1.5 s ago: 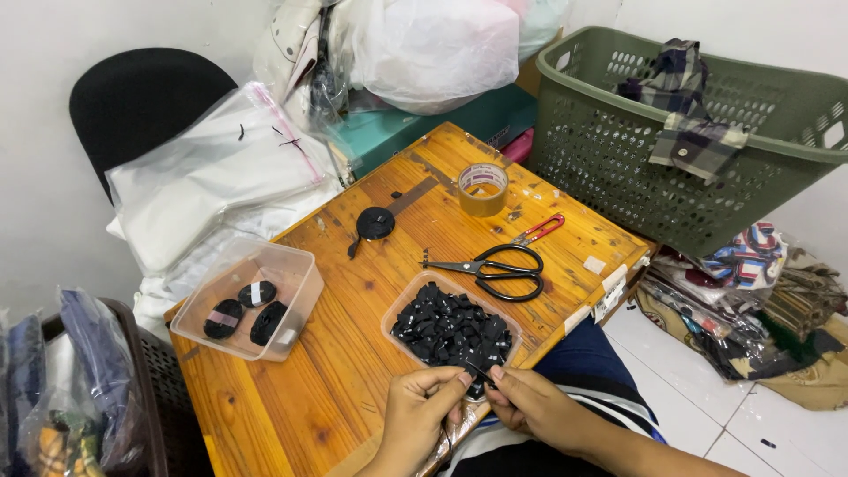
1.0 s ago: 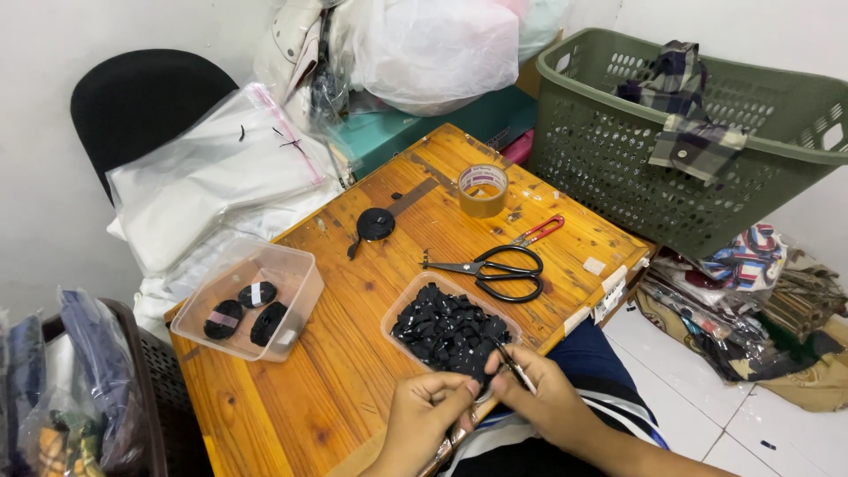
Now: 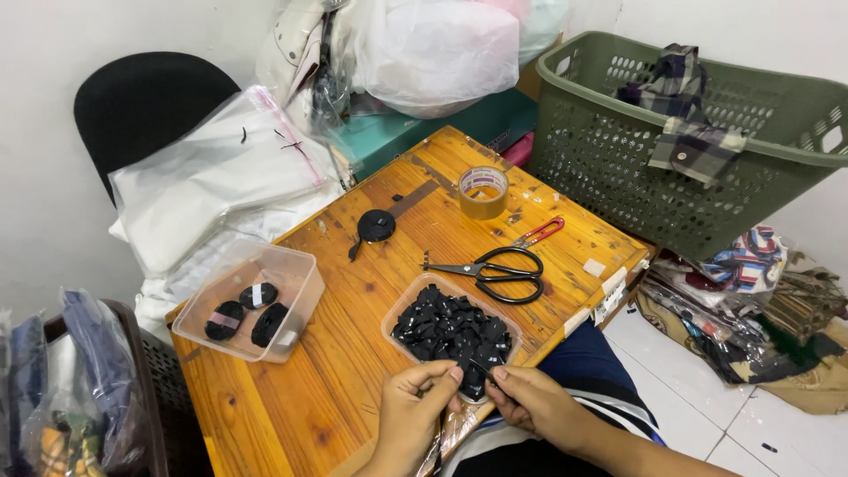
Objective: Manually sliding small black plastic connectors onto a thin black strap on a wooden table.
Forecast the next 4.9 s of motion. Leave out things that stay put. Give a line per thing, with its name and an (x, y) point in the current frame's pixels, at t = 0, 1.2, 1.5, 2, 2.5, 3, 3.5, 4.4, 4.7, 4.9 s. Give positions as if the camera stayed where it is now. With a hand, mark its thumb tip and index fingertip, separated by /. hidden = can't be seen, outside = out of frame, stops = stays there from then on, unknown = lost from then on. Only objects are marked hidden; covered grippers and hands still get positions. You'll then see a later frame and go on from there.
small black thread snips: (489, 379) (488, 379) (488, 378) (488, 379) (514, 371) (520, 351) (493, 380) stops
thin black strap: (462, 368) (473, 376) (475, 376) (473, 376) (483, 389) (474, 378) stops
left hand: (461, 371)/(468, 367) (469, 376)/(479, 378) (470, 377)/(480, 377) (470, 377)/(479, 379) (481, 387)/(488, 390) (472, 380)/(476, 383) (466, 376)/(473, 372) (471, 375)/(482, 378) stops
right hand: (493, 370)/(500, 403) (491, 371)/(506, 404) (491, 369)/(506, 405) (492, 370)/(512, 404) (485, 384)/(490, 387) (521, 352)/(500, 376) (495, 366)/(502, 407) stops

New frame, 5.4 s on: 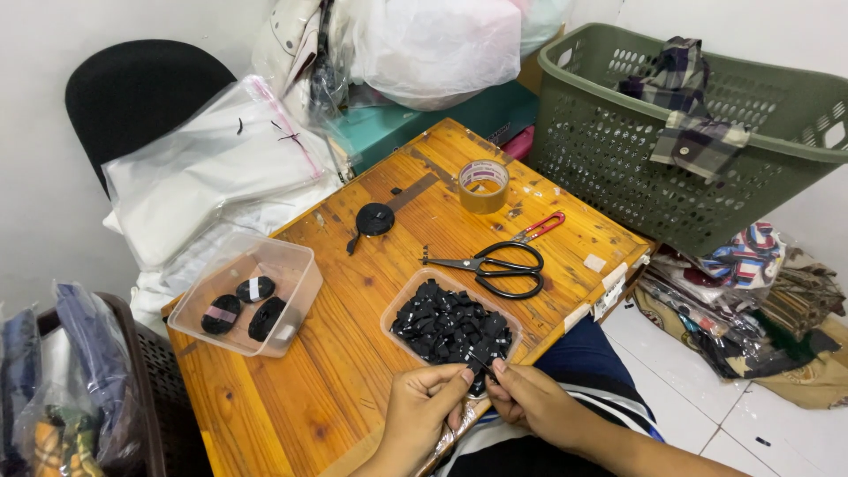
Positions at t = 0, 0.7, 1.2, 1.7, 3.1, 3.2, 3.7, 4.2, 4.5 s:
small black thread snips: (490, 371) (488, 375) (487, 375) (519, 365) (487, 375) (486, 376) (485, 376) (486, 374) (517, 366)
right hand: (493, 362)/(508, 401) (492, 365)/(515, 401) (491, 366)/(508, 403) (488, 378)/(488, 369) (491, 364)/(503, 404) (492, 363)/(504, 403) (491, 365)/(504, 404) (490, 367)/(505, 403) (491, 368)/(486, 373)

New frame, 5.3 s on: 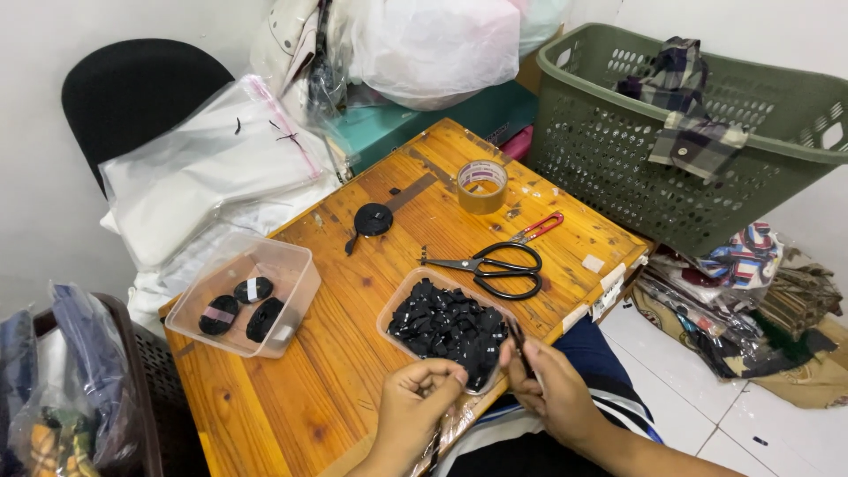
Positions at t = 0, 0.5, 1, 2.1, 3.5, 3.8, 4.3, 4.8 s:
small black thread snips: (521, 350) (488, 374) (486, 377) (487, 377) (486, 373) (487, 373) (486, 373) (515, 366)
thin black strap: (468, 372) (456, 359) (437, 349) (470, 369) (471, 366) (471, 366) (468, 364) (478, 380)
left hand: (467, 375)/(469, 375) (453, 365)/(457, 368) (437, 359)/(444, 356) (466, 371)/(475, 373) (465, 370)/(475, 370) (466, 369)/(475, 370) (462, 368)/(472, 366) (471, 375)/(477, 378)
right hand: (522, 345)/(500, 370) (489, 366)/(499, 399) (488, 369)/(500, 403) (490, 367)/(508, 402) (489, 362)/(501, 402) (487, 361)/(501, 401) (487, 361)/(501, 401) (483, 378)/(484, 372)

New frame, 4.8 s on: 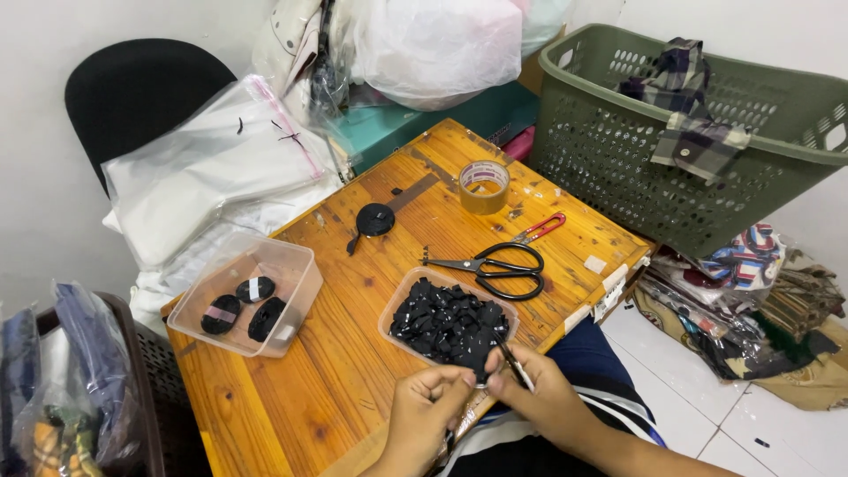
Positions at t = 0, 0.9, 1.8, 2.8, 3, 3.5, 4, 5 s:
small black thread snips: (517, 367) (489, 375) (488, 372) (490, 370) (490, 370) (490, 369) (490, 368) (522, 358)
thin black strap: (480, 380) (455, 354) (469, 365) (471, 368) (471, 368) (472, 368) (472, 368) (483, 385)
left hand: (473, 375)/(479, 378) (452, 363)/(458, 358) (463, 368)/(471, 372) (467, 370)/(473, 373) (466, 369)/(474, 374) (466, 369)/(473, 372) (467, 369)/(475, 373) (482, 386)/(485, 391)
right hand: (485, 379)/(486, 373) (491, 366)/(490, 403) (491, 364)/(501, 400) (491, 360)/(505, 398) (490, 361)/(506, 397) (489, 358)/(505, 399) (490, 357)/(504, 397) (493, 365)/(497, 372)

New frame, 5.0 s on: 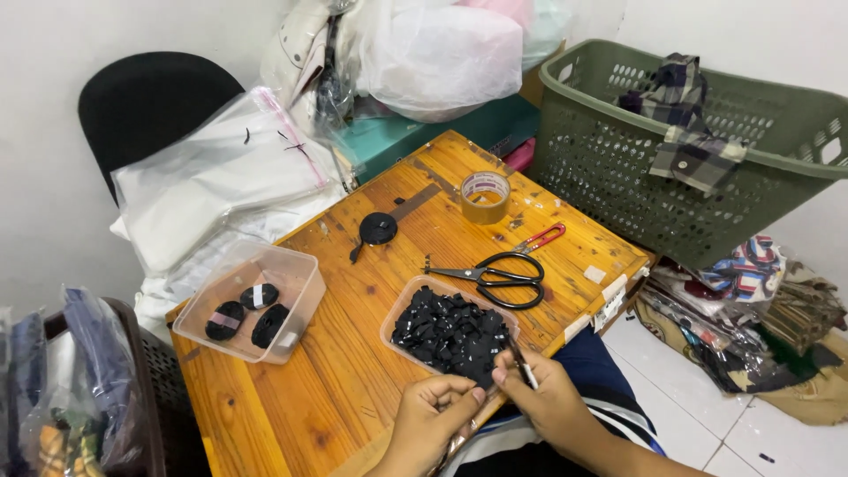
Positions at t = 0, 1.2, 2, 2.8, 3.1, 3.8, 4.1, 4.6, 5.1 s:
small black thread snips: (523, 366) (486, 382) (484, 385) (484, 385) (484, 385) (523, 357) (513, 372) (485, 384) (483, 385)
thin black strap: (485, 392) (471, 377) (474, 380) (474, 380) (474, 380) (480, 391) (465, 375) stops
left hand: (484, 393)/(486, 398) (466, 379)/(476, 375) (467, 379)/(477, 385) (468, 379)/(477, 386) (468, 379)/(478, 386) (479, 391)/(482, 398) (461, 376)/(468, 383) stops
right hand: (494, 372)/(498, 379) (491, 373)/(503, 411) (489, 377)/(504, 412) (490, 377)/(504, 416) (489, 378)/(508, 415) (496, 367)/(497, 375) (511, 358)/(488, 385) (490, 376)/(494, 407) (488, 377)/(499, 410)

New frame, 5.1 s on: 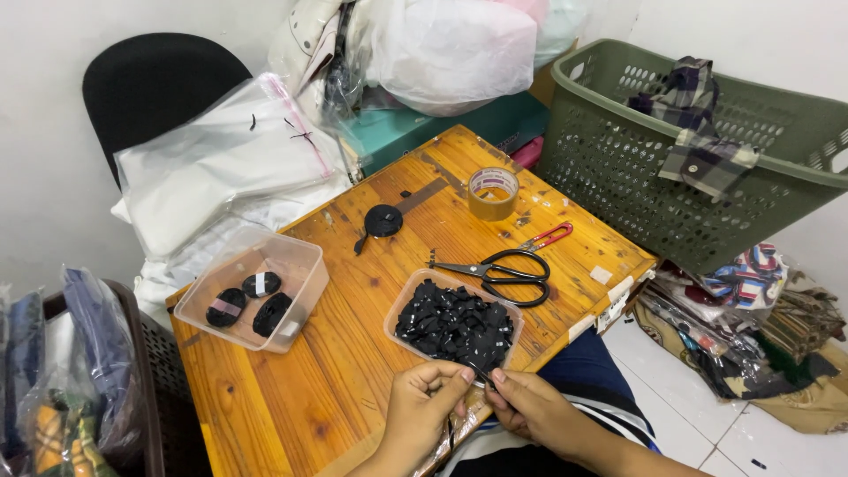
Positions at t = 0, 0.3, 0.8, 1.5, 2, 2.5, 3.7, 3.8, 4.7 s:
small black thread snips: (488, 380) (487, 379) (487, 379) (513, 371) (516, 397) (529, 380) (493, 392) (486, 387) (483, 385)
thin black strap: (476, 372) (475, 372) (475, 371) (472, 366) (465, 366) (481, 390) (458, 362) stops
left hand: (471, 372)/(477, 378) (471, 372)/(477, 378) (471, 372)/(477, 376) (468, 369)/(474, 373) (460, 361)/(467, 364) (484, 388)/(490, 403) (452, 365)/(461, 363) (455, 368)/(465, 368) (451, 367)/(461, 380)
right hand: (493, 372)/(503, 406) (493, 373)/(506, 407) (492, 373)/(506, 407) (517, 360)/(494, 389) (482, 402)/(481, 405) (487, 388)/(491, 385) (494, 376)/(489, 411) (488, 370)/(485, 412) (484, 370)/(490, 412)

